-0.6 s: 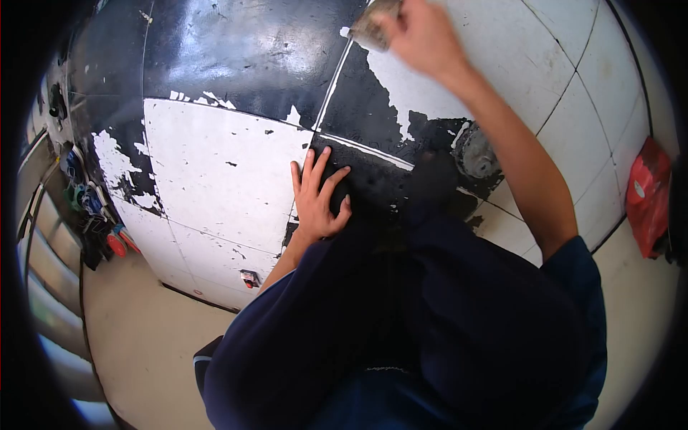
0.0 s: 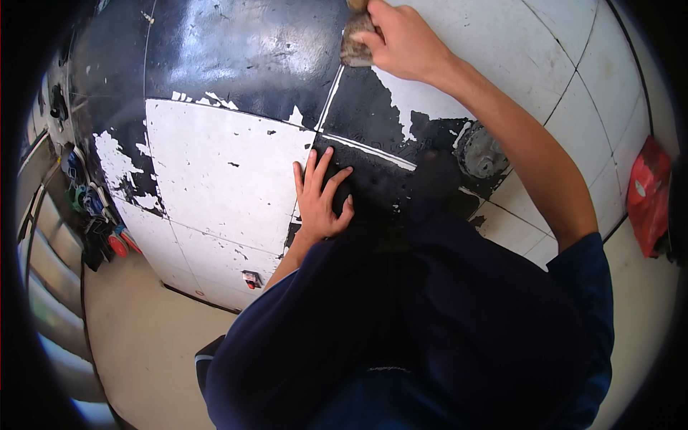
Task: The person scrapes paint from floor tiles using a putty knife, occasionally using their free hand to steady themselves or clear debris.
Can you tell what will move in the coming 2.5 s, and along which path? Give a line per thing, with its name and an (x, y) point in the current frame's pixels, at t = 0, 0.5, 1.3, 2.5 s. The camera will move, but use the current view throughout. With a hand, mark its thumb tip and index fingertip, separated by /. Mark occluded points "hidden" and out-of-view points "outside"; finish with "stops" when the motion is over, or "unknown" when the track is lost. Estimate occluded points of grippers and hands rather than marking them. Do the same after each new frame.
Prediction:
metal putty knife: (358, 38) (375, 28) (389, 28) (358, 49)
right hand: (368, 11)/outside (384, 10)/(391, 0) (394, 26)/(398, 15) (368, 22)/(376, 15)

